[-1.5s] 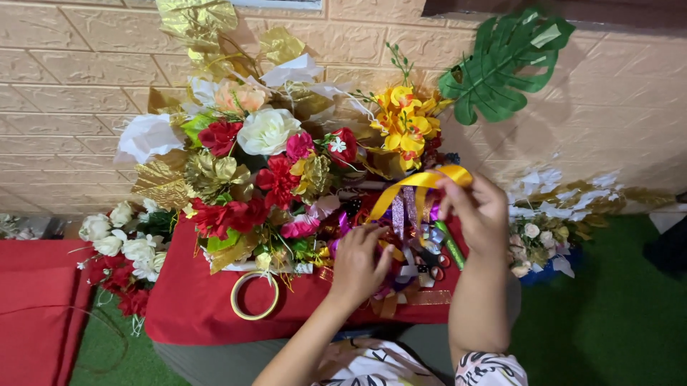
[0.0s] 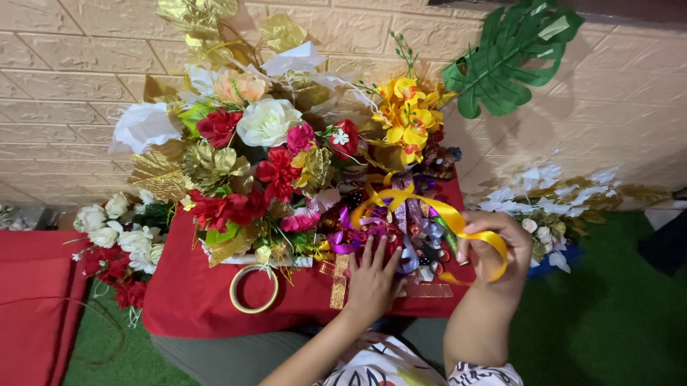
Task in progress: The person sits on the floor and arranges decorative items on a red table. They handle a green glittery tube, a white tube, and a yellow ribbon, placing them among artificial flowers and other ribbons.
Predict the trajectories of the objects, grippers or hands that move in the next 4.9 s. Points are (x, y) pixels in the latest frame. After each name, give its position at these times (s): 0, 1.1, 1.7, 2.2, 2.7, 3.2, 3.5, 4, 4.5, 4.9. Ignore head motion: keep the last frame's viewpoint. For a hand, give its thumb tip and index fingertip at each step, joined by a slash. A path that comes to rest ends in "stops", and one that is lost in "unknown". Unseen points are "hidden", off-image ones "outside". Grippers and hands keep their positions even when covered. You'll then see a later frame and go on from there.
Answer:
yellow satin ribbon: (440, 209) (393, 205) stops
yellow satin ribbon: hidden hidden (321, 256) (341, 293) (262, 355) (289, 324) (351, 295) (364, 307) (366, 327) (373, 284)
left hand: (406, 281)/(400, 246) (330, 255)/(328, 252) (343, 271)/(333, 282) (342, 326)/(331, 327) (235, 355)/(240, 351) (282, 319)/(283, 313) (349, 322)/(349, 316) (349, 324)/(350, 324) (372, 290)/(392, 299) (377, 284)/(380, 288)
right hand: (475, 240)/(468, 234) (371, 253)/(369, 234) (342, 279)/(337, 253) (342, 265)/(340, 246) (340, 265)/(342, 247) (360, 271)/(353, 248) (358, 300)/(337, 296) (388, 275)/(368, 272) (385, 306)/(369, 300) (400, 293)/(388, 251)

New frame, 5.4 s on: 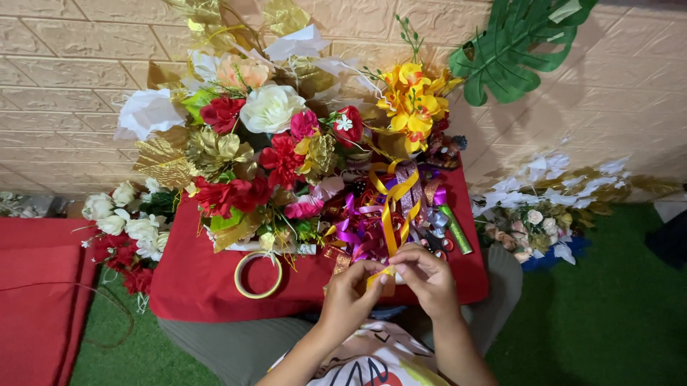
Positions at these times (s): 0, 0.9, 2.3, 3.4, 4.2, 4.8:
yellow satin ribbon: (378, 279) (379, 271) (374, 275) (365, 306) stops
left hand: (385, 277)/(386, 273) (375, 277)/(379, 269) (373, 276)/(376, 270) (359, 299)/(367, 296) stops
right hand: (398, 265)/(391, 263) (387, 267)/(386, 260) (410, 256)/(405, 255) (439, 161)/(435, 161) (433, 148)/(439, 154) (432, 148)/(432, 151)

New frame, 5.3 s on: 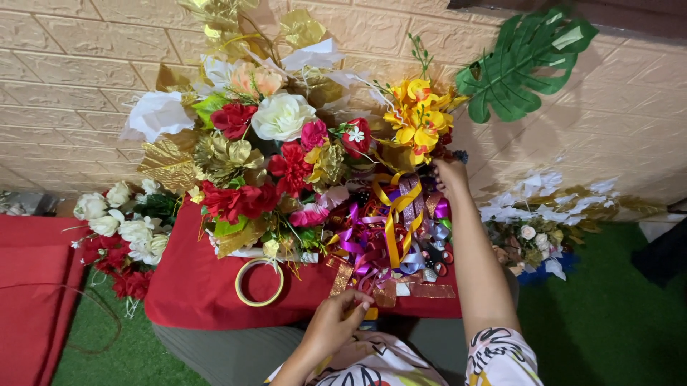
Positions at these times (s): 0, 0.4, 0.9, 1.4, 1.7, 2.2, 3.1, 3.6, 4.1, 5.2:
yellow satin ribbon: (370, 314) (370, 313) (370, 313) (368, 304) (370, 272) (392, 271) (444, 264) (435, 258) (363, 279) (375, 299)
left hand: (367, 305)/(373, 306) (366, 305)/(372, 305) (366, 305)/(371, 305) (364, 294)/(369, 296) (362, 267)/(369, 264) (382, 284)/(383, 256) (312, 299)/(315, 296) (309, 281)/(310, 278) (285, 281)/(283, 288) (382, 304)/(394, 291)
right hand: (435, 162)/(435, 170) (439, 162)/(441, 167) (435, 161)/(440, 164) (440, 161)/(437, 168) (430, 209)/(415, 212) (405, 267)/(405, 263) (580, 240)/(582, 243) (565, 245)/(565, 249) (470, 271)/(467, 273) (385, 301)/(376, 290)

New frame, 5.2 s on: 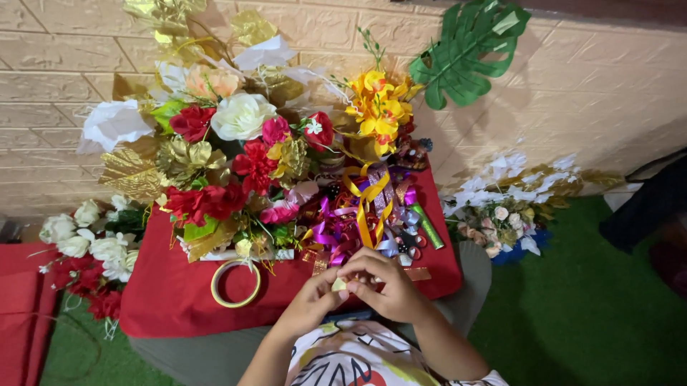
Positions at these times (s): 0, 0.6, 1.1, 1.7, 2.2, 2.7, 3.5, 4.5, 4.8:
left hand: (350, 289)/(361, 277) (349, 290)/(345, 284) (347, 279)/(346, 277) (342, 272)/(345, 275) (344, 269)/(347, 270) (340, 267)/(343, 270) (324, 265)/(328, 267) stops
right hand: (347, 284)/(339, 275) (349, 281)/(349, 274) (352, 274)/(354, 275) (360, 271)/(360, 272) (351, 267)/(352, 264) (361, 255)/(358, 260) (394, 160)/(394, 161) (389, 155)/(393, 153) (401, 163)/(395, 157)

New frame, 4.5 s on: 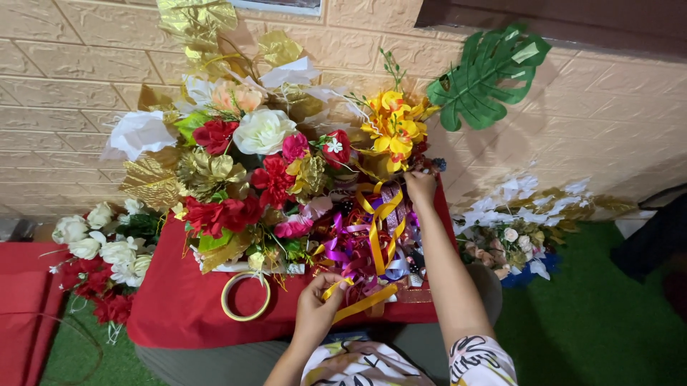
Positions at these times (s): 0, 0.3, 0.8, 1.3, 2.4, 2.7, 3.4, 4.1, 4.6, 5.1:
yellow satin ribbon: (360, 305) (360, 305) (354, 298) (381, 300) (403, 299) (447, 310) (468, 300) (465, 301) (465, 300) (423, 316)
white tube: (259, 267) (259, 267) (259, 267) (259, 267) (259, 267) (259, 267) (260, 268) (258, 270) (255, 283) (257, 304)
left hand: (343, 282)/(346, 284) (343, 283)/(347, 286) (359, 291)/(360, 294) (362, 310)/(358, 318) (300, 327)/(286, 343) (287, 291)/(294, 274) (284, 284)/(296, 265) (281, 285)/(292, 269) (285, 299)/(288, 290) (282, 332)/(286, 324)
right hand: (405, 173)/(409, 171) (419, 182)/(413, 176) (363, 299)/(360, 288) (414, 291)/(414, 288) (521, 275)/(522, 273) (534, 280)/(533, 277) (525, 280)/(527, 281) (519, 279)/(521, 278) (517, 278)/(519, 278) (443, 283)/(443, 286)

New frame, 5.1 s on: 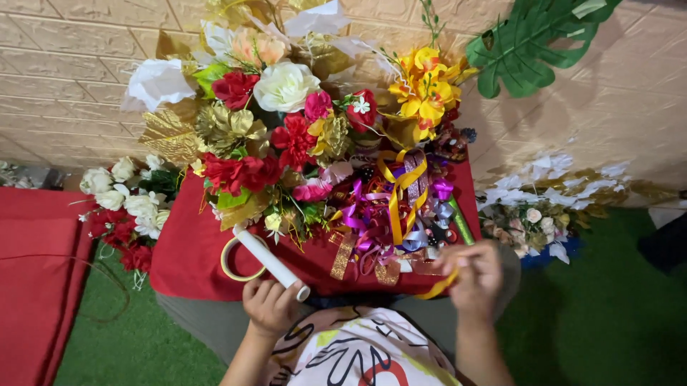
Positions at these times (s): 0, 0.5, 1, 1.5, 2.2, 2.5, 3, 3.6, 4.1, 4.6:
yellow satin ribbon: (438, 287) (401, 286) (368, 285) (340, 284) (391, 273) (396, 284) (393, 283) (391, 267) (391, 267) (394, 276)
white tube: (270, 263) (213, 310) (242, 332) (289, 304) (357, 265) (364, 270) (370, 264) (368, 263) (368, 258) (346, 240)
roll of masking tape: (245, 257) (241, 258) (271, 262) (295, 254) stops
left hand: (295, 291)/(299, 284) (245, 349)/(232, 344) (262, 352)/(234, 360) (293, 312)/(285, 290) (332, 231)/(343, 217) (343, 229)/(353, 230) (351, 229)/(361, 224) (360, 234)/(366, 226) (363, 240)/(364, 230) (338, 227)/(337, 219)
right hand: (462, 256)/(461, 259) (278, 296)/(286, 294) (293, 286)/(287, 280) (348, 269)/(344, 268) (395, 273)/(406, 271) (389, 263)/(390, 257) (374, 257)/(375, 252) (378, 258)/(378, 261) (378, 262)/(381, 265) (417, 236)/(415, 239)

